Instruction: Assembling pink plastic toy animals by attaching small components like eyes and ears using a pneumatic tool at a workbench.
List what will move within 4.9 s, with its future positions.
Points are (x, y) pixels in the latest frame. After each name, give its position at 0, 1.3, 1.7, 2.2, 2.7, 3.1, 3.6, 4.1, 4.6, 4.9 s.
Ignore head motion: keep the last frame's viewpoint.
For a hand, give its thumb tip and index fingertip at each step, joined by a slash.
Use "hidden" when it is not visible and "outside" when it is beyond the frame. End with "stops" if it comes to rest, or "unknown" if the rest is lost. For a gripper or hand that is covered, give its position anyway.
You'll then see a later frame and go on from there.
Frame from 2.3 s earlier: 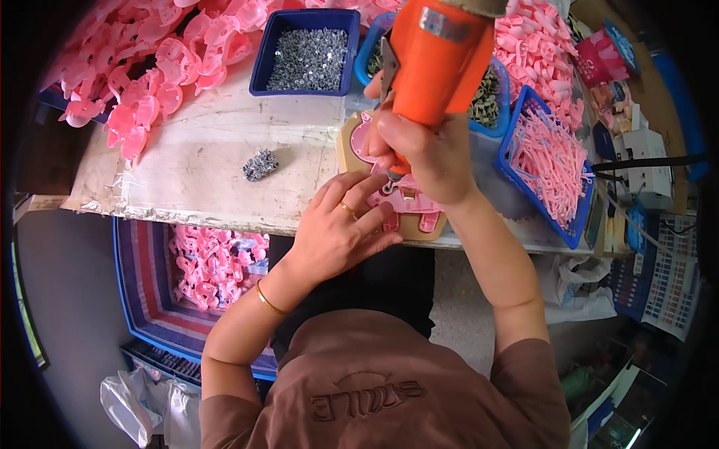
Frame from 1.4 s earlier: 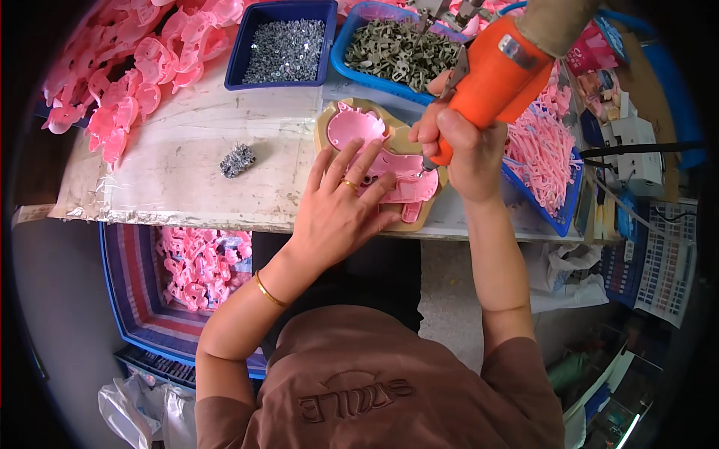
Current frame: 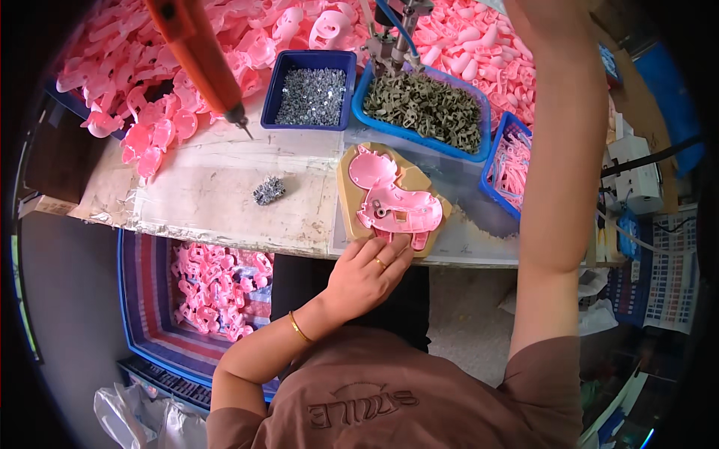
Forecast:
black and silver pneumatic tool with blue hose: (399, 28) (434, 99) outside stops
pink toy animal body shell: (390, 202) (390, 202) (399, 196) (271, 260) hidden hidden hidden hidden hidden hidden
small pink toy leg: hidden hidden hidden hidden hidden hidden (416, 223) (390, 229) stops
small pink toy leg: hidden hidden hidden hidden hidden hidden (416, 206) (417, 218) (419, 228) (417, 231)
left hand: (396, 265)/(411, 248) (407, 247)/(402, 216) (399, 242)/(401, 224) (253, 322)/(260, 298) (282, 295)/(280, 256) (382, 288)/(392, 266) (345, 228)/(349, 218) (344, 233)/(346, 225) (260, 171)/(256, 166) (236, 105)/(229, 93)

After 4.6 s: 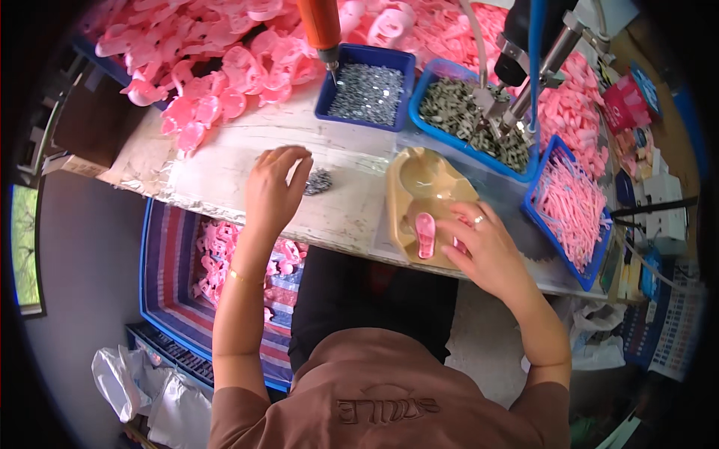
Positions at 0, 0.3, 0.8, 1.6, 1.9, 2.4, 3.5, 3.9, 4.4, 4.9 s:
pink toy animal body shell: hidden hidden (253, 111) (459, 219) (435, 207) (446, 213) (437, 207) stops
small olive-gray plastic clip: hidden hidden hidden hidden hidden hidden (490, 132) (503, 170) (470, 209) (470, 223)
left hand: (307, 161)/(304, 156) (286, 91)/(280, 78) (239, 146)/(237, 138) (394, 238)/(380, 187) (414, 249)/(406, 184) (437, 251)/(447, 192) (435, 239)/(446, 198) (467, 205)/(466, 181) (467, 215)/(468, 203) (467, 217)/(468, 209)
right hand: (448, 247)/(445, 227) (451, 250)/(450, 228) (431, 234)/(424, 226) (463, 258)/(463, 245) (438, 255)/(434, 232) (465, 245)/(472, 208) (494, 133)/(492, 128) (507, 174)/(506, 167) (476, 224)/(482, 216) (563, 203)/(568, 196)

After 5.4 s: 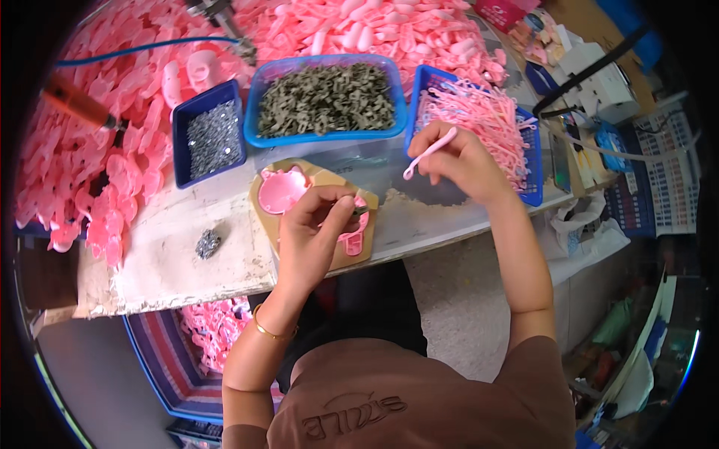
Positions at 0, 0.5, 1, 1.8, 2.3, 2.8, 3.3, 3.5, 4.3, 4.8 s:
orange electric screwdriver: (79, 103) (79, 103) (79, 103) (79, 103) (79, 103) (79, 103) (79, 103) (79, 103) (79, 103) (84, 130)
small olive-gray plastic clip: (359, 209) (341, 214) (337, 215) (324, 221) (302, 232) stops
thin pink plastic link rod: (430, 152) (379, 202) (372, 206) (346, 212) hidden hidden hidden (334, 224) (338, 216) (318, 224)
left hand: (345, 201)/(350, 196) (332, 201)/(337, 202) (333, 202)/(334, 208) (306, 204)/(310, 203) (300, 241)/(298, 216) (308, 248)/(299, 213) (313, 244)/(302, 215) (313, 234)/(301, 220) (315, 222)/(302, 217) (293, 221)/(280, 207)
right hand: (422, 159)/(417, 153) (365, 211)/(367, 201) (351, 213)/(367, 205) (337, 219)/(342, 203) (320, 224)/(315, 216) (323, 225)/(319, 220) (325, 221)/(325, 217) (347, 190)/(343, 183) (348, 216)/(349, 208) (93, 138)/(97, 84)

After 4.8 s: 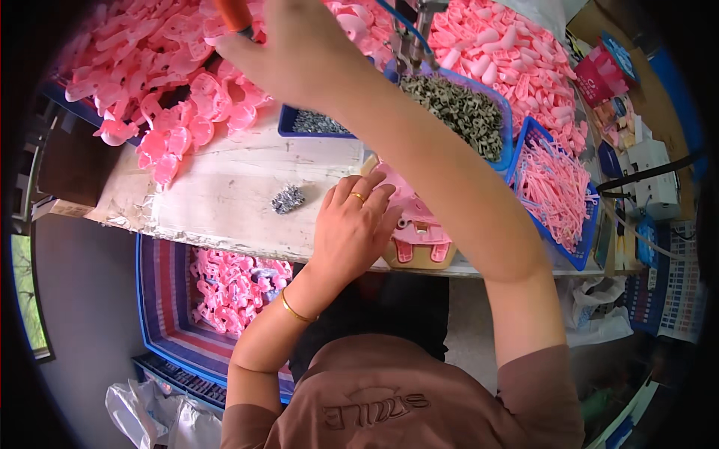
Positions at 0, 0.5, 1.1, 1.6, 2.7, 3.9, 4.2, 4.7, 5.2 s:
orange electric screwdriver: (234, 13) (306, 17) (392, 38) (468, 80) (514, 135) (518, 145) (489, 118) (260, 14) (260, 14)
black and silver pneumatic tool with blue hose: (418, 28) (418, 28) (418, 28) (418, 28) (418, 28) (418, 28) (418, 28) (418, 28) (474, 138)
left hand: (397, 209)/(389, 191) (332, 119)/(329, 113) (351, 116)/(342, 117) (412, 210)/(409, 199) (427, 249)/(438, 220) (429, 243)/(436, 221) (429, 244)/(437, 222) (420, 290)/(439, 271) (430, 263)/(433, 227)
right hand: (239, 28)/outside (266, 16)/outside (352, 60)/(360, 31) (405, 128)/(390, 88) (462, 161)/(457, 142) (468, 166)/(465, 176) (448, 162)/(449, 142) unknown

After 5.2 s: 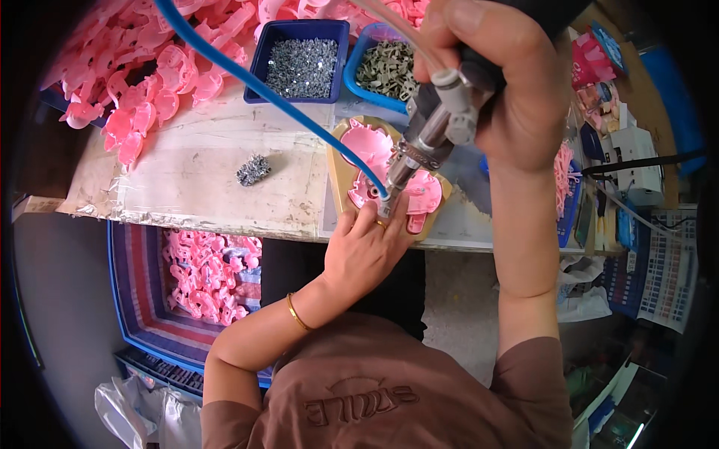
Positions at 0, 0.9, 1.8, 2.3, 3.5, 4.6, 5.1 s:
black and silver pneumatic tool with blue hose: (449, 101) (473, 30) outside stops
pink toy animal body shell: hidden hidden hidden hidden hidden (135, 123) (232, 170)
small pink toy leg: hidden hidden hidden (432, 200) (411, 204) hidden hidden
small pink toy leg: hidden hidden hidden hidden (455, 147) (379, 211) (376, 212)
left hand: (403, 237)/(404, 199) (370, 222)/(380, 200) (238, 287)/(242, 244) (403, 221)/(409, 203) (406, 256)/(414, 218) (142, 152)/(137, 149) (179, 217)/(202, 182)

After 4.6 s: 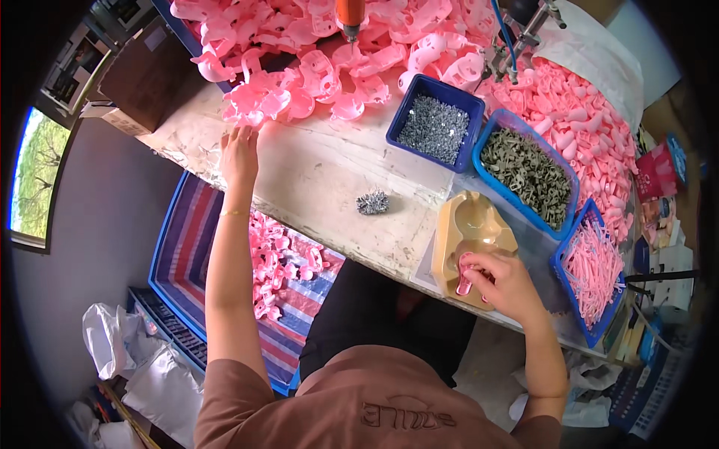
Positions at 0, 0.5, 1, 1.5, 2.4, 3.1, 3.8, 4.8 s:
pink toy animal body shell: (256, 103) (357, 194) (486, 248) (483, 253) (502, 231) (502, 231) (502, 227) (483, 257)
small pink toy leg: hidden hidden (485, 294) (485, 294) (498, 285) (472, 271) stops
small pink toy leg: (465, 275) (469, 276) (469, 276) (469, 276) (472, 266) (494, 283) (519, 295) (519, 295)
left hand: (255, 133)/(249, 128) (289, 213)/(320, 191) (455, 284)/(453, 217) (453, 285)/(480, 229) (455, 290)/(463, 274) (465, 304)/(477, 291) (456, 284)/(463, 277) (474, 290)/(492, 240)
right hand: (468, 273)/(467, 264) (433, 254)/(442, 227) (489, 291)/(493, 278) (494, 291)/(505, 253) (500, 286)/(504, 276) (488, 298)/(494, 290) (503, 261)/(523, 224) (493, 289)/(508, 251)

